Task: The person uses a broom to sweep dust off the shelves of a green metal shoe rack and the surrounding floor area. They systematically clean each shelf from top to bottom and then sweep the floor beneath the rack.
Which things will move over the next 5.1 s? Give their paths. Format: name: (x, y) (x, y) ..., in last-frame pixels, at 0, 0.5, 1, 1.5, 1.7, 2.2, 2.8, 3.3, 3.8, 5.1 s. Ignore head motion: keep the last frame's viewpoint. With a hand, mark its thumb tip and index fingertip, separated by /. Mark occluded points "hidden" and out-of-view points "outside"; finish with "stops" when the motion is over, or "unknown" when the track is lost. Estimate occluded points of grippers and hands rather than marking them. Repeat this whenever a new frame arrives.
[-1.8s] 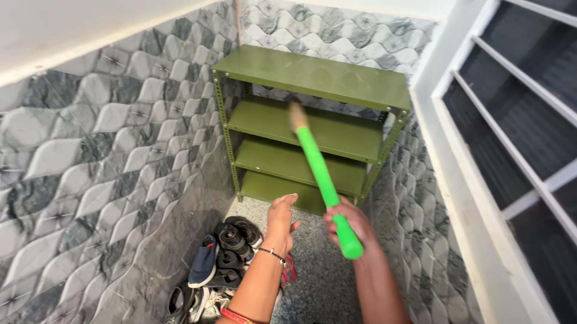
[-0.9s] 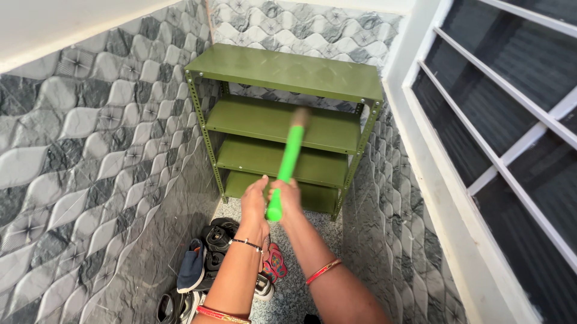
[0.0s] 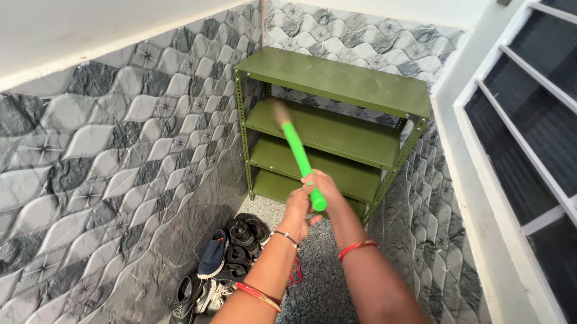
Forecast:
broom with green handle: (297, 148) (355, 160) (300, 141) (316, 129) (306, 133) (309, 158) (347, 204) (344, 222) (367, 205) (311, 169)
left hand: (312, 186)/(313, 191) (323, 189)/(327, 198) (308, 186)/(322, 198) (300, 176)/(308, 186) (303, 174)/(309, 181) (303, 186)/(307, 192) (330, 242)/(333, 239) (324, 250)/(323, 252) (323, 235)/(323, 237) (303, 187)/(304, 191)
right hand: (305, 177)/(306, 174) (328, 176)/(331, 177) (296, 174)/(300, 169) (322, 157)/(326, 139) (325, 162)/(322, 142) (344, 190)/(335, 164) (343, 230)/(349, 224) (337, 242)/(341, 244) (349, 214)/(347, 220) (312, 191)/(312, 192)

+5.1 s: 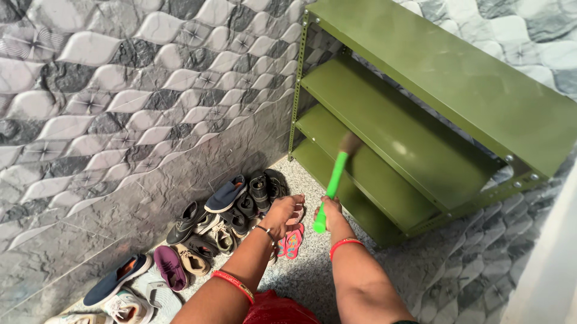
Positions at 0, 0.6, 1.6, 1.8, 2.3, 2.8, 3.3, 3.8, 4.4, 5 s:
broom with green handle: (337, 173) (357, 150) (361, 176) (347, 184) (308, 166) (333, 152) (315, 162) (289, 208) (345, 246) (325, 226)
left hand: (303, 197)/(304, 202) (296, 189)/(299, 194) (291, 195)/(294, 201) (294, 197)/(298, 203) (285, 189)/(290, 196) (270, 187)/(277, 192) (276, 191)/(278, 195) (267, 224)/(270, 227) (275, 258)/(282, 272) (313, 243)/(313, 250)
right hand: (325, 198)/(325, 199) (351, 172)/(354, 171) (377, 218)/(385, 203) (337, 215)/(342, 214) (300, 200)/(302, 196) (322, 177)/(329, 170) (323, 199)/(329, 179) (288, 240)/(293, 231) (324, 254)/(323, 254) (318, 242)/(314, 245)

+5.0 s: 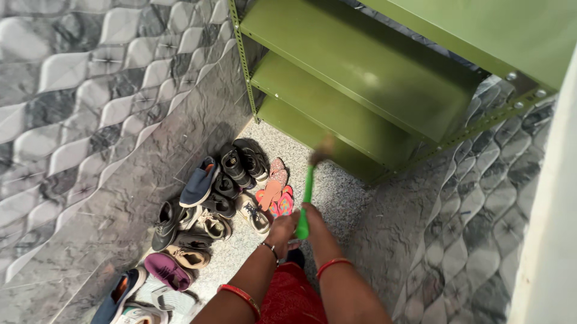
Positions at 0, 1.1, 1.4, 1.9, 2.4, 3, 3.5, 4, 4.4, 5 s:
broom with green handle: (308, 184) (306, 146) (295, 144) (310, 145) (313, 151) (295, 158) (299, 163) (278, 175) (309, 206) (312, 221)
left hand: (297, 212)/(300, 218) (303, 183)/(302, 187) (310, 176)/(310, 183) (301, 185)/(302, 194) (297, 182)/(300, 190) (291, 185)/(297, 191) (278, 194)/(282, 201) (257, 215)/(267, 222) (268, 251)/(274, 258) (280, 253)/(282, 255)
right hand: (305, 204)/(302, 208) (305, 170)/(306, 170) (313, 172)/(311, 169) (321, 175)/(323, 165) (327, 183)/(331, 172) (311, 185)/(310, 178) (303, 192)/(305, 191) (284, 209)/(287, 201) (299, 241)/(302, 235) (299, 262)/(309, 255)

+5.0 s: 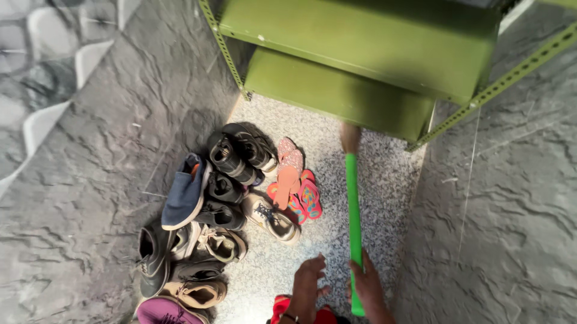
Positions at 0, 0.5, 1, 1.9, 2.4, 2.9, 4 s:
broom with green handle: (352, 202) (366, 187) (329, 163) (321, 176) (340, 200) (365, 216) (302, 176)
left hand: (321, 259)/(324, 260) (328, 242)/(329, 243) (310, 232)/(313, 235) (310, 233)/(313, 239) (320, 241)/(324, 245) (321, 243)/(324, 246) (297, 236)/(316, 243)
right hand: (349, 264)/(360, 250) (343, 228)/(349, 224) (321, 217)/(334, 206) (362, 226)/(364, 206) (354, 257)/(361, 241) (375, 276)/(384, 262) (324, 219)/(329, 200)

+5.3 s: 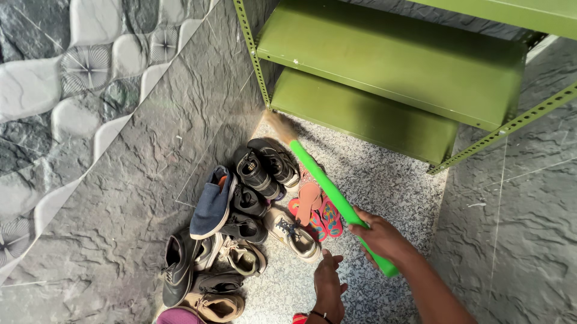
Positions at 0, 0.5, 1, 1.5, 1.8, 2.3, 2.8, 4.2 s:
broom with green handle: (326, 184) (323, 194) (328, 183) (332, 191) (337, 191) (320, 184) (367, 226) (380, 217)
left hand: (324, 252)/(342, 260) (323, 253)/(341, 260) (325, 253)/(343, 261) (327, 253)/(345, 262) (328, 251)/(345, 260) (329, 252)/(346, 261) (329, 249)/(347, 258) (336, 278)/(336, 275)
right hand: (351, 232)/(355, 208) (341, 235)/(345, 215) (348, 224)/(351, 206) (355, 226)/(355, 210) (355, 230)/(358, 212) (348, 237)/(351, 211) (383, 279)/(388, 262) (346, 260)/(355, 258)

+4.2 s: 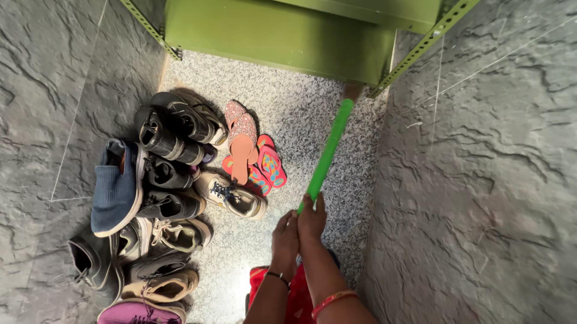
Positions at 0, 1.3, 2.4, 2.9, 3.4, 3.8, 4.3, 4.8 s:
broom with green handle: (332, 142) (310, 144) (312, 146) (312, 146) (322, 158) (300, 156) (321, 167) (335, 147)
left hand: (293, 217)/(295, 213) (281, 211)/(286, 215) (293, 229)/(294, 234) (296, 232)/(294, 234) (289, 246)/(287, 242) (282, 253)/(282, 247) (303, 259)/(295, 242) (296, 225)/(300, 222)
right hand: (304, 195)/(314, 190) (294, 196)/(298, 189) (291, 201)/(310, 190) (291, 202)/(309, 195) (291, 210)/(300, 201) (276, 213)/(290, 203) (296, 215)/(306, 210) (313, 189)/(317, 186)

